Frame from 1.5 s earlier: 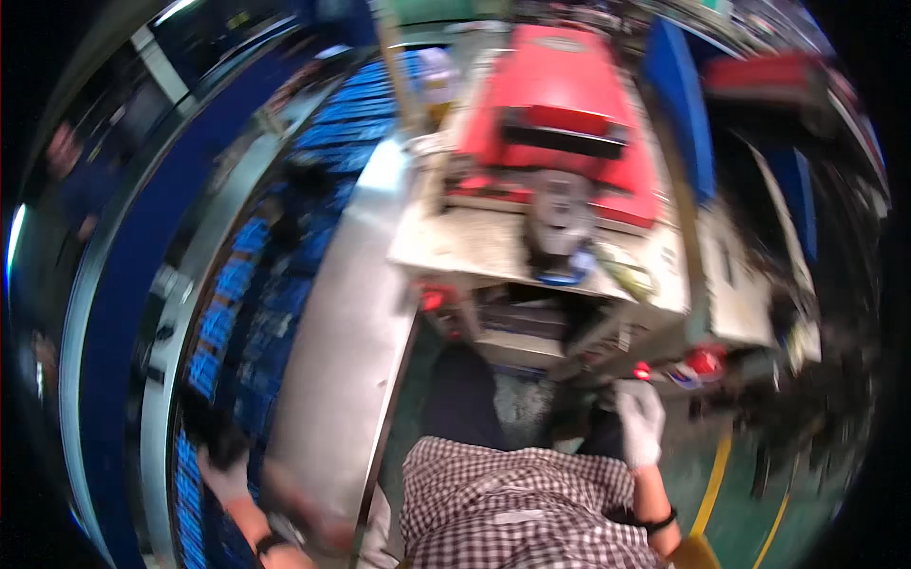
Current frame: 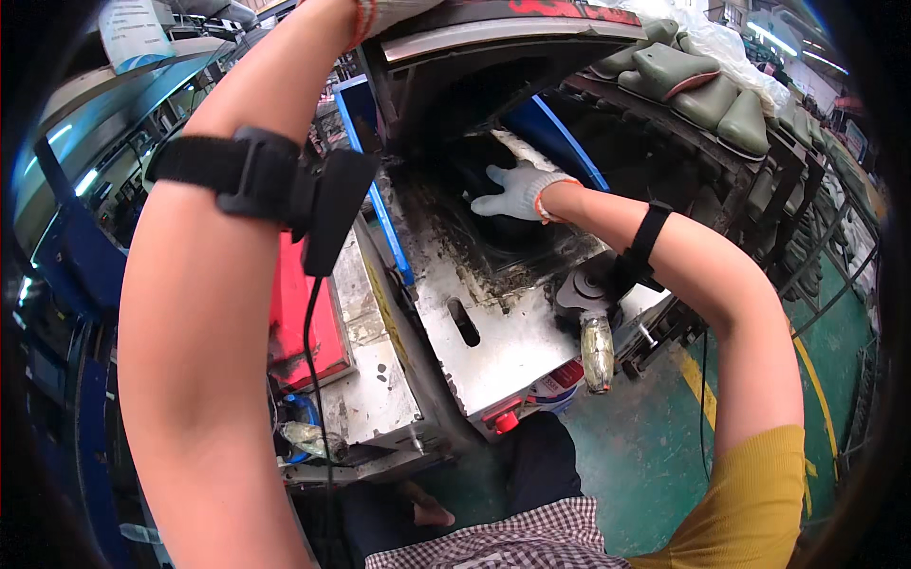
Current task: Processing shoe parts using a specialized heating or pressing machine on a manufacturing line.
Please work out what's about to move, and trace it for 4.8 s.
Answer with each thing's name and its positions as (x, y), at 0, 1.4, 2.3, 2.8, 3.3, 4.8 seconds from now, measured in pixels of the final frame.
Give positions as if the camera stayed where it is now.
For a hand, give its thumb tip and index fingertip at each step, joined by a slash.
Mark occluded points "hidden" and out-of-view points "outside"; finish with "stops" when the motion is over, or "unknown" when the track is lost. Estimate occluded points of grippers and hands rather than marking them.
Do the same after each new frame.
red press lid with black handle: (498, 57) (472, 173) stops
left hand: outside (538, 252)/(539, 214) (282, 350)/(276, 331) stops
right hand: (476, 210)/(495, 166) (570, 222)/(561, 195) (583, 215)/(576, 196) stops

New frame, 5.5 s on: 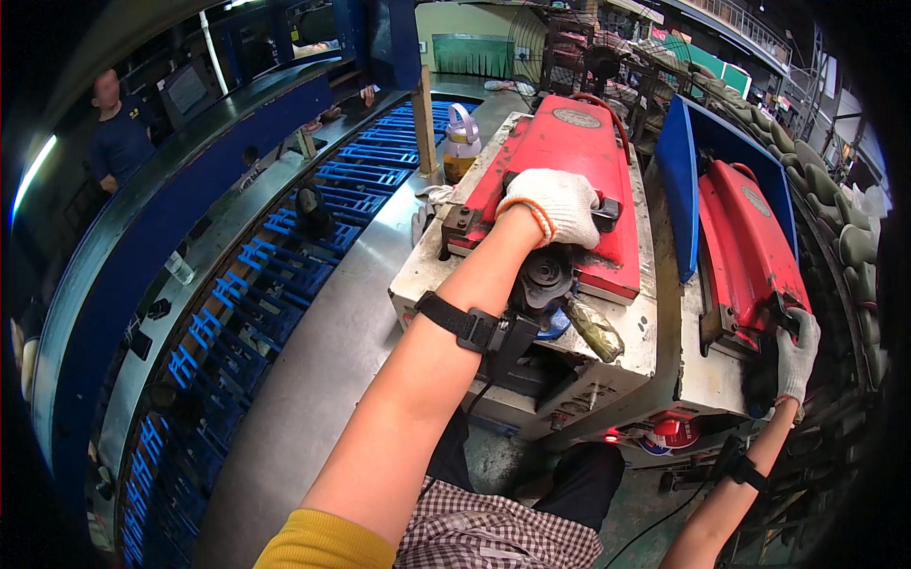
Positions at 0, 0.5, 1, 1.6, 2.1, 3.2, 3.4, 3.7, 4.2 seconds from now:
metal cam latch with tape-wrapped handle: (568, 297) (568, 297) (568, 297) (568, 297) (568, 297) (568, 297) (568, 297) (568, 297) (545, 295)
left hand: (588, 238)/(579, 218) (583, 237)/(582, 218) (588, 239)/(579, 218) (589, 238)/(581, 217) (588, 236)/(580, 217) (588, 237)/(581, 215) (587, 236)/(580, 215) (592, 239)/(584, 219) (616, 238)/(588, 227)
right hand: (786, 333)/(793, 312) (786, 333)/(793, 312) (786, 333)/(793, 312) (786, 332)/(792, 313) (787, 332)/(793, 313) (787, 332)/(794, 311) (787, 331)/(793, 312) (793, 337)/(800, 312) (533, 363)/(532, 318)

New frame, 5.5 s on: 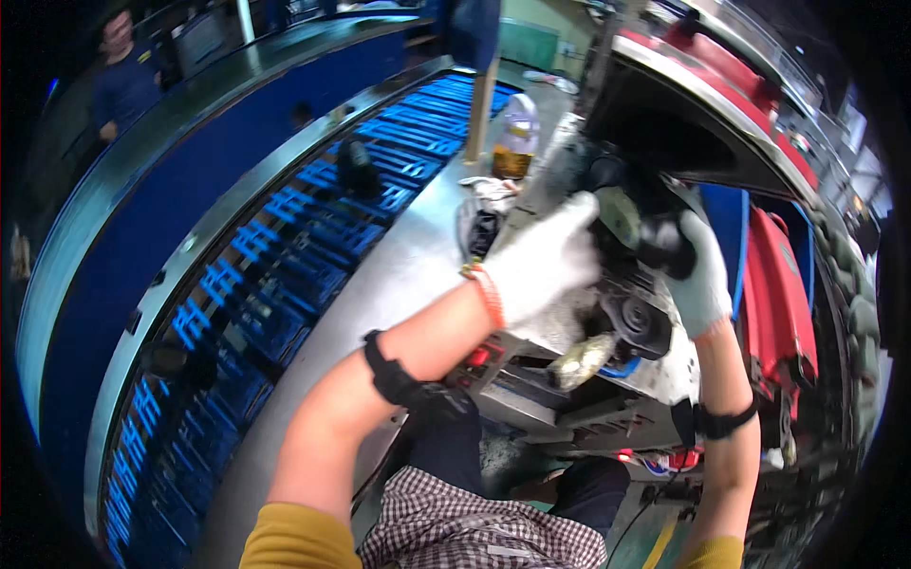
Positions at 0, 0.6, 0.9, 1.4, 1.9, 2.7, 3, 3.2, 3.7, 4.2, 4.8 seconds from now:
black leather shoe on a green last: (638, 228) (347, 211) (317, 210) (321, 200) stops
black leather shoe on a green last: (178, 366) (178, 366) (178, 366) (168, 372) (286, 314) (630, 192) (637, 198) (658, 206) hidden hidden hidden
red press lid with black handle: (697, 107) (697, 107) (697, 107) (697, 107) (697, 107) (697, 107) (682, 112) (681, 130) (631, 205) stops
metal cam latch with tape-wrapped handle: (615, 339) (615, 339) (615, 339) (615, 339) (615, 339) (615, 339) (615, 339) (615, 339) (600, 335) (643, 339) (643, 339)
left hand: (567, 198)/(576, 223) (349, 188)/(350, 197) (321, 194)/(291, 214) (185, 342)/(148, 359) (252, 342)/(267, 313) (710, 157)/(719, 77) (745, 70)/(740, 39) (738, 103)/(719, 81) (683, 283)/(653, 268) (684, 287)/(655, 269) (764, 325)/(764, 311)
right hand: (676, 216)/(659, 187) (697, 366)/(710, 333) (679, 375)/(686, 346) (683, 363)/(690, 338) (638, 347)/(639, 305) (597, 198)/(617, 190) (643, 222)/(656, 203) (664, 354)/(663, 331) (583, 376)/(534, 343) (714, 403)/(678, 373) (774, 440)/(787, 428)

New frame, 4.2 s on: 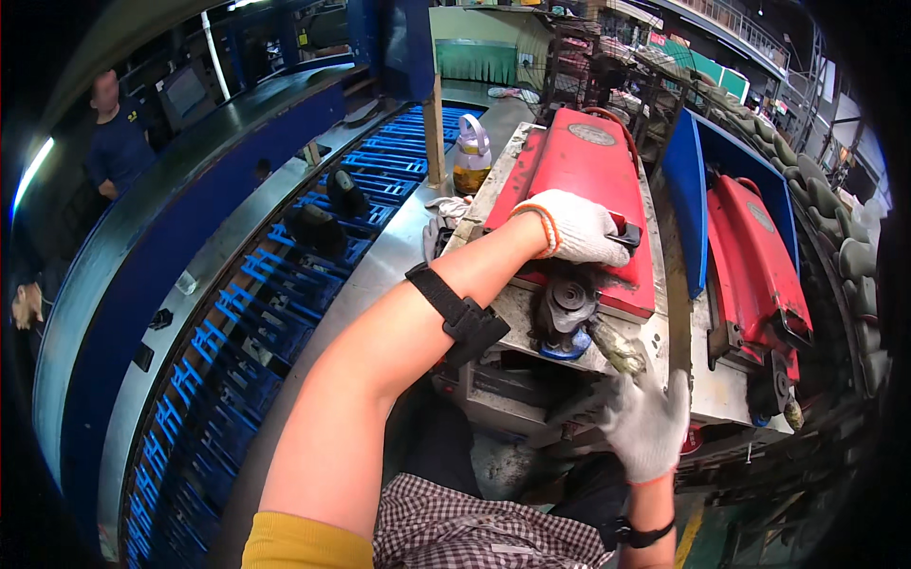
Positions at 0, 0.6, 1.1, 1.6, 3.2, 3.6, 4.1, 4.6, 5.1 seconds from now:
black leather shoe on a green last: hidden hidden (758, 314) (772, 286) (501, 417) (477, 422) (459, 413) (427, 427) (395, 451)
red press lid with black handle: (757, 267) (757, 267) (809, 238) (826, 214) (733, 192) stops
left hand: (627, 262)/(601, 251) (721, 284)/(724, 271) (808, 271)/(815, 244) (833, 208)/(830, 174) (427, 381)/(442, 339) (401, 382)/(414, 343) (415, 423)/(397, 361) (391, 424)/(387, 388) (354, 402)/(378, 390)
right hand: (683, 375)/(639, 350) (775, 408)/(789, 393) (772, 330)/(782, 308) (794, 272)/(782, 279) (509, 499)/(508, 463) (550, 467)/(511, 450) (541, 431)/(502, 423) (504, 458)/(479, 426) (464, 481)/(443, 447)

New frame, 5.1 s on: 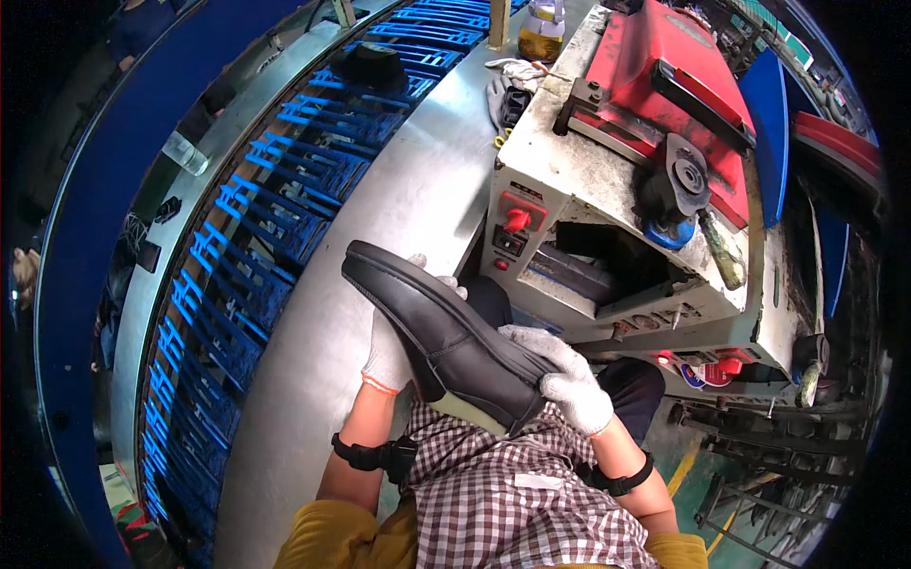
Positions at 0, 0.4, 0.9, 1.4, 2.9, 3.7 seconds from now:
black leather shoe on a green last: (448, 339) (457, 321) (455, 294) (462, 295) (356, 120) (334, 102)
left hand: (400, 277)/(428, 263) (391, 287)/(430, 271) (417, 265)/(424, 264) (444, 300)/(416, 262) (357, 99)/(357, 106) (381, 101)/(328, 95)
right hand: (541, 384)/(511, 338) (546, 362)/(520, 319) (502, 382)/(499, 321) (516, 371)/(512, 313) (581, 291)/(573, 267) (557, 309)/(546, 292)

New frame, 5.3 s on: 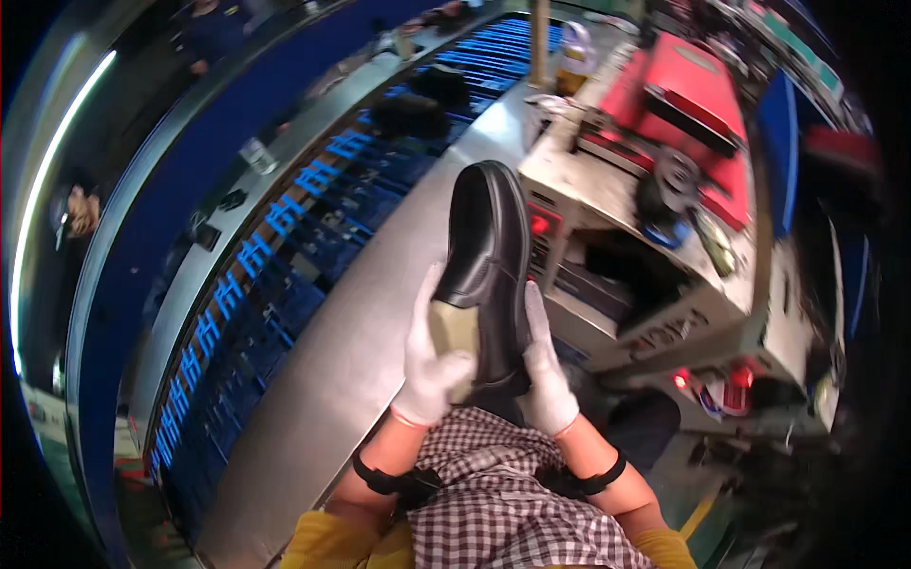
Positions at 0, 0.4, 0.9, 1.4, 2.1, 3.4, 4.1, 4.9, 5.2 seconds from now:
black leather shoe on a green last: (484, 282) (588, 348) (643, 394) (652, 405) (629, 409) hidden (854, 268) hidden hidden
red press lid with black handle: (840, 168) (840, 168) (840, 168) (840, 168) (840, 168) (840, 168) hidden (829, 246) (829, 239)
left hand: (465, 349)/(429, 261) (551, 309)/(552, 270) (628, 338)/(644, 318) (659, 362)/(672, 317) (653, 361)/(652, 334) (839, 232)/(831, 181) unknown
right hand: (550, 336)/(529, 291) (628, 387)/(577, 372) (651, 432)/(619, 408) (663, 458)/(649, 412) (650, 463)/(637, 421) (864, 385)/(867, 336) (827, 276)/(830, 259) (812, 417)/(823, 403) (851, 380)/(860, 366)

